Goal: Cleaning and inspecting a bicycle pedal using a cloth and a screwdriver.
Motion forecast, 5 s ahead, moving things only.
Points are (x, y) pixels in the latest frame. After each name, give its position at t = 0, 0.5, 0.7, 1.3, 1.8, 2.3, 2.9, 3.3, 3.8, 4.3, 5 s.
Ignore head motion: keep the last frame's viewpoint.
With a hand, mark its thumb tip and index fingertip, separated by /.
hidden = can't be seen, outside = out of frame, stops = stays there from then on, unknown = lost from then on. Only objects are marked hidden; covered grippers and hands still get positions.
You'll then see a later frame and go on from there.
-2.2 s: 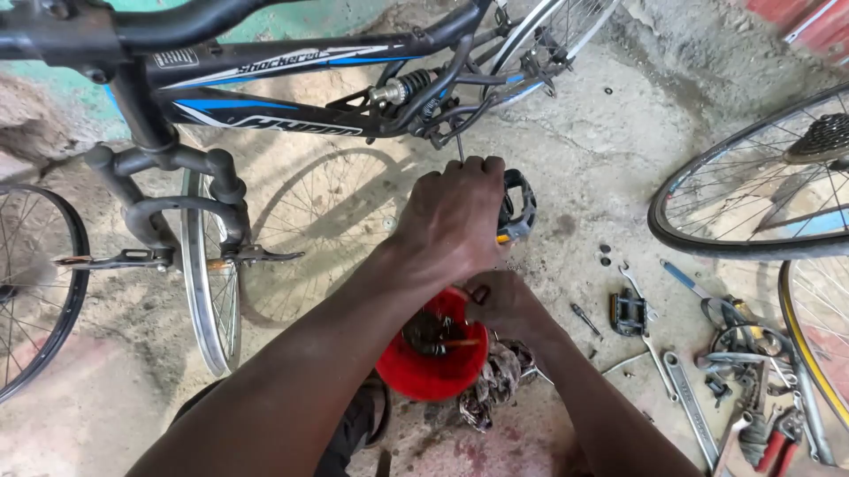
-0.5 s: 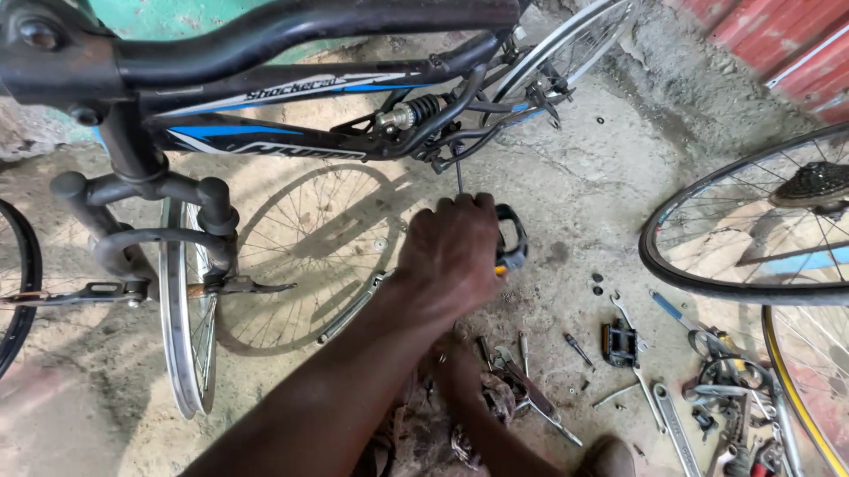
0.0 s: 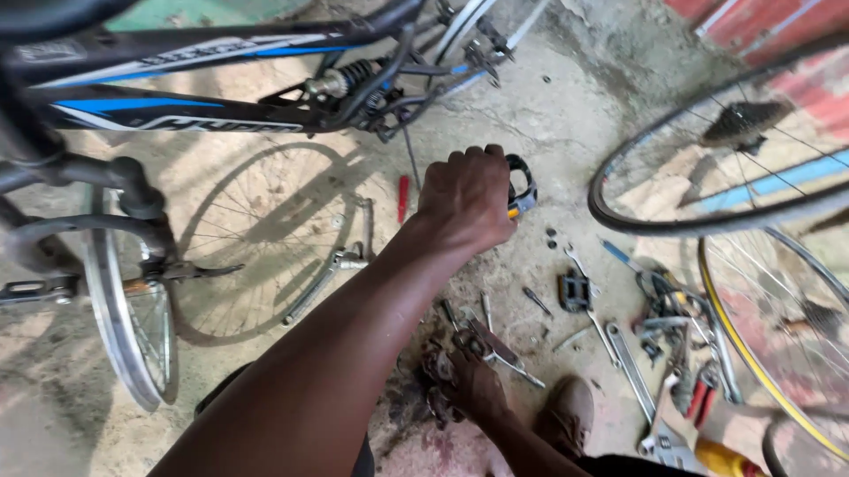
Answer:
black bicycle pedal with orange reflector: (519, 187) (478, 190) (446, 203) (473, 228) (478, 228) (504, 227) (515, 222) (518, 224) (537, 222) (528, 250) (578, 267)
purple floral cloth: (443, 378) (470, 403) (470, 403) (470, 403) (470, 403) (470, 403) (453, 429) (444, 424) (512, 365) (619, 258) (641, 307)
flat rusty brown wrench: (495, 344) (501, 346) (496, 335) (503, 349) (512, 366) stops
small dark metal socket: (448, 313) (448, 313) (448, 313) (456, 317) (509, 280) (616, 232) (520, 414) (520, 414) (520, 414) hidden hidden
left hand: (500, 210)/(483, 176) (470, 217)/(446, 184) (447, 231)/(412, 191) (460, 256)/(431, 214) (467, 249)/(449, 211) (505, 256)/(519, 182) (517, 254)/(511, 179) (517, 251)/(509, 189) (574, 271)/(535, 221) (543, 187)/(590, 200) (596, 198)/(627, 254)
right hand: (447, 385)/(450, 359) (505, 348)/(517, 344) (500, 353)/(510, 351) (459, 323)/(463, 314) (493, 284)/(506, 273) (579, 227)/(576, 242) (462, 424)/(481, 422) (432, 415)/(442, 395) (558, 313)/(534, 304) (637, 240)/(625, 248) (658, 209)/(641, 220)

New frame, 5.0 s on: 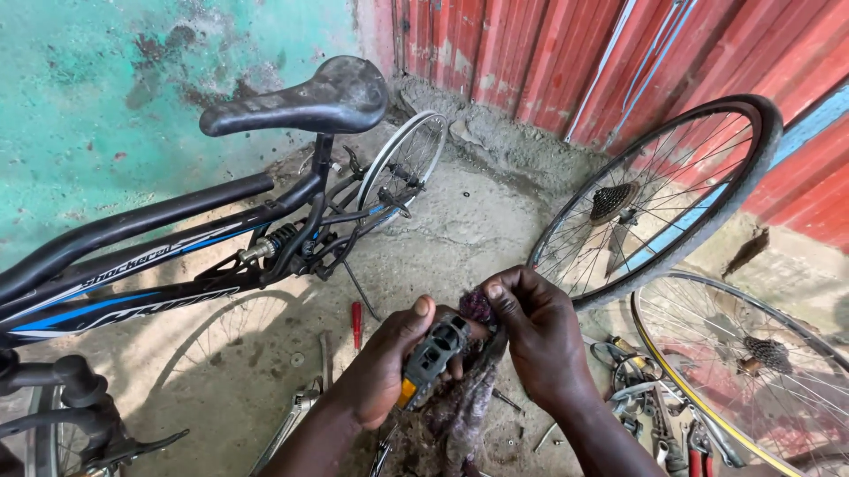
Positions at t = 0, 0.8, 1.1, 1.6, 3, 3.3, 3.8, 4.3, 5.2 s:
black bicycle pedal with orange reflector: (432, 355) (411, 335) (397, 336) (397, 318) (415, 344) (407, 346) (398, 367) (400, 344) (391, 314)
purple floral cloth: (471, 378) (439, 351) (436, 366) (457, 383) hidden (429, 424) (441, 395) (413, 417) (412, 416)
left hand: (420, 301)/(478, 332) (399, 281)/(451, 314) (389, 274)/(438, 306) (371, 277)/(428, 297) (410, 300)/(412, 315) (408, 307)/(407, 313) (404, 304)/(390, 338) (393, 290)/(389, 310) (372, 250)/(379, 290)
right hand: (490, 291)/(483, 302) (463, 328)/(459, 310) (460, 344)/(465, 333) (473, 419)/(457, 369) unknown

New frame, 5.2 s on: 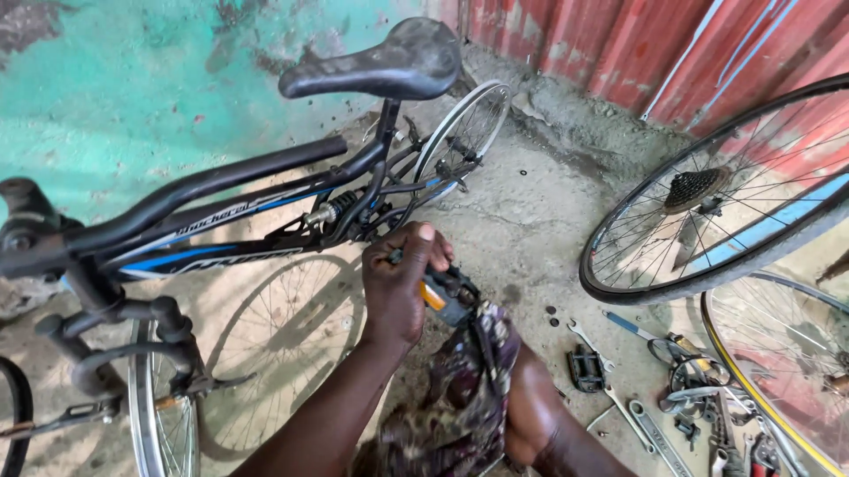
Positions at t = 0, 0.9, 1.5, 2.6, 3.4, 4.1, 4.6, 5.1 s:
black bicycle pedal with orange reflector: (446, 291) (474, 269) (432, 291) (460, 301) (490, 330) (454, 339) (428, 334) (445, 331)
purple floral cloth: (458, 391) (486, 353) (482, 324) (531, 295) (537, 329) (488, 340) (468, 322) (482, 302)
flat rusty brown wrench: (510, 442) (510, 442) (510, 442) (510, 442) (510, 442) (496, 435) (488, 431) (502, 415)
left hand: (432, 228)/(435, 267) (462, 239)/(467, 208) (407, 242)/(434, 258) (454, 245)/(484, 266) (485, 281)/(494, 290) (450, 317)/(461, 325) (429, 298)/(436, 312) (442, 290)/(454, 284)
right hand: (467, 349)/(452, 375) (481, 337)/(477, 346) (476, 362)/(487, 368) (562, 317)/(542, 307) (552, 376)/(565, 375) unknown

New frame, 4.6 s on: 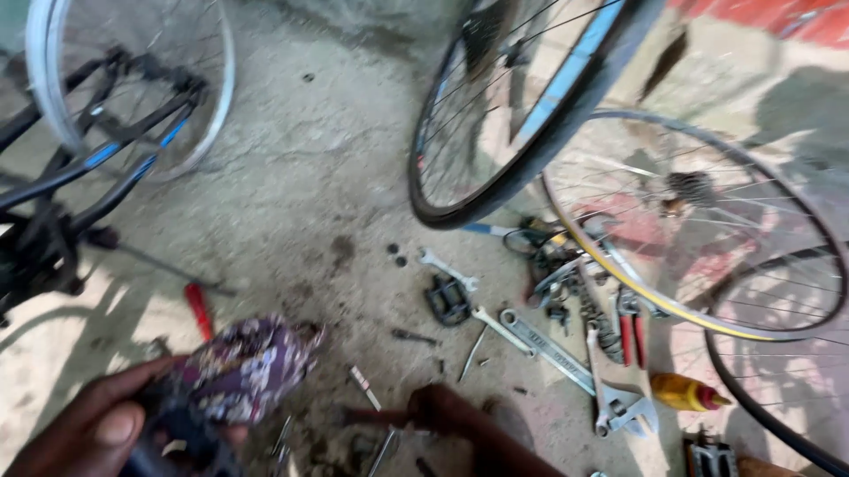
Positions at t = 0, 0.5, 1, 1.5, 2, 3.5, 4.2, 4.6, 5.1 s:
black bicycle pedal with orange reflector: (179, 435) outside outside outside (142, 460) (196, 447) outside outside outside
purple floral cloth: (252, 368) (209, 382) (189, 392) (201, 391) (217, 384) (266, 393) (228, 427) outside outside
flat rusty brown wrench: (377, 417) (378, 407) (395, 411) (391, 405) (455, 321) (454, 333) stops
left hand: (129, 403)/(203, 370) (80, 437)/(145, 375) (56, 465)/(127, 395) (61, 462)/(124, 396) (103, 435)/(171, 373) (171, 461)/(215, 394) (199, 469)/(225, 406) outside outside
right hand: (419, 421)/(419, 420) (415, 395)/(405, 394) (432, 403)/(433, 402) (440, 418)/(447, 409) (453, 355)/(453, 356) (504, 267)/(473, 240) unknown

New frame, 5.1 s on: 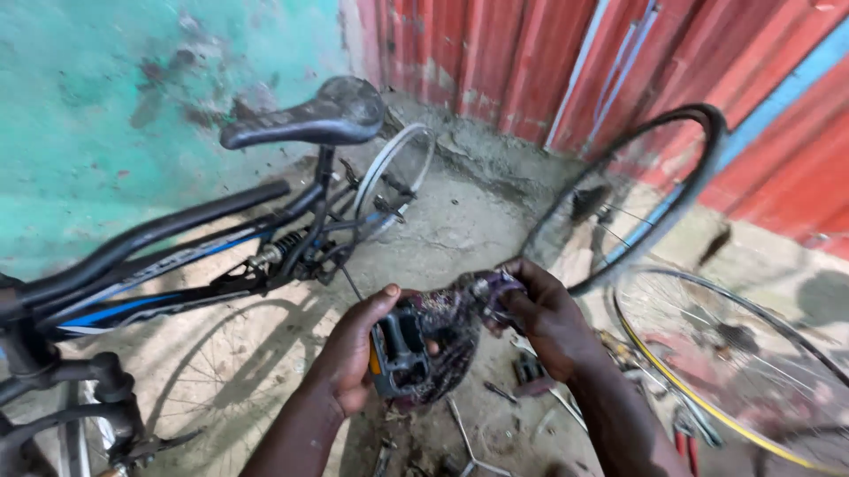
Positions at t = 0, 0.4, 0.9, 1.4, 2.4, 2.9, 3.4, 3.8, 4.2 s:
black bicycle pedal with orange reflector: (399, 352) (359, 319) (366, 306) (349, 297) (339, 279) (368, 289) (380, 307) (375, 292) (382, 311)
purple floral cloth: (454, 329) (431, 283) (421, 308) (415, 301) (472, 317) (424, 350) (417, 339) (407, 386) (412, 353)
left hand: (386, 289)/(414, 293) (339, 261)/(388, 261) (346, 255)/(390, 253) (323, 246)/(365, 240) (295, 245)/(347, 241) (322, 252)/(374, 250) (339, 268)/(378, 274) (336, 264)/(363, 248) (338, 262)/(379, 278)
right hand: (499, 293)/(491, 282) (500, 250)/(484, 264) (496, 257)/(489, 264) (468, 270)/(460, 286) (456, 327)/(451, 314) (416, 359)/(403, 342) (414, 360)/(405, 351) (415, 362)/(398, 344) (406, 370)/(413, 374)

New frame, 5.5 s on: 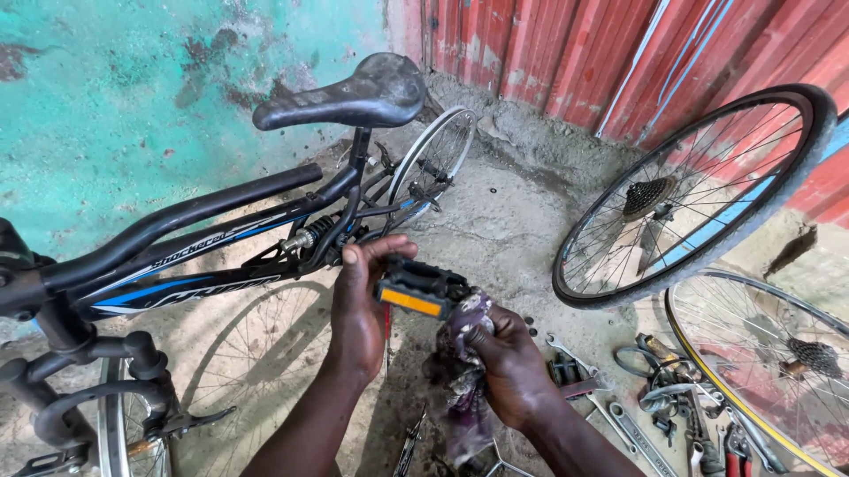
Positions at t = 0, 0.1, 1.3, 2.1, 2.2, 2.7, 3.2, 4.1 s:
black bicycle pedal with orange reflector: (419, 289) (423, 289) (397, 299) (437, 298) (439, 295) (442, 296) (424, 297) (444, 299)
purple floral cloth: (463, 364) (454, 377) (426, 406) (459, 350) (467, 363) (473, 362) (458, 379) (475, 383)
left hand: (352, 256)/(405, 242) (410, 280)/(416, 250) (366, 260)/(378, 294) (418, 269)/(407, 297) (418, 267)/(403, 268) (445, 288)/(438, 266) (415, 270)/(430, 292) (463, 331)/(445, 268)
right hand: (453, 324)/(454, 335) (464, 312)/(460, 322) (443, 361)/(423, 354) (460, 318)/(441, 325) (472, 305)/(453, 318) (491, 293)/(477, 309) (453, 334)/(443, 346) (489, 294)/(472, 302)

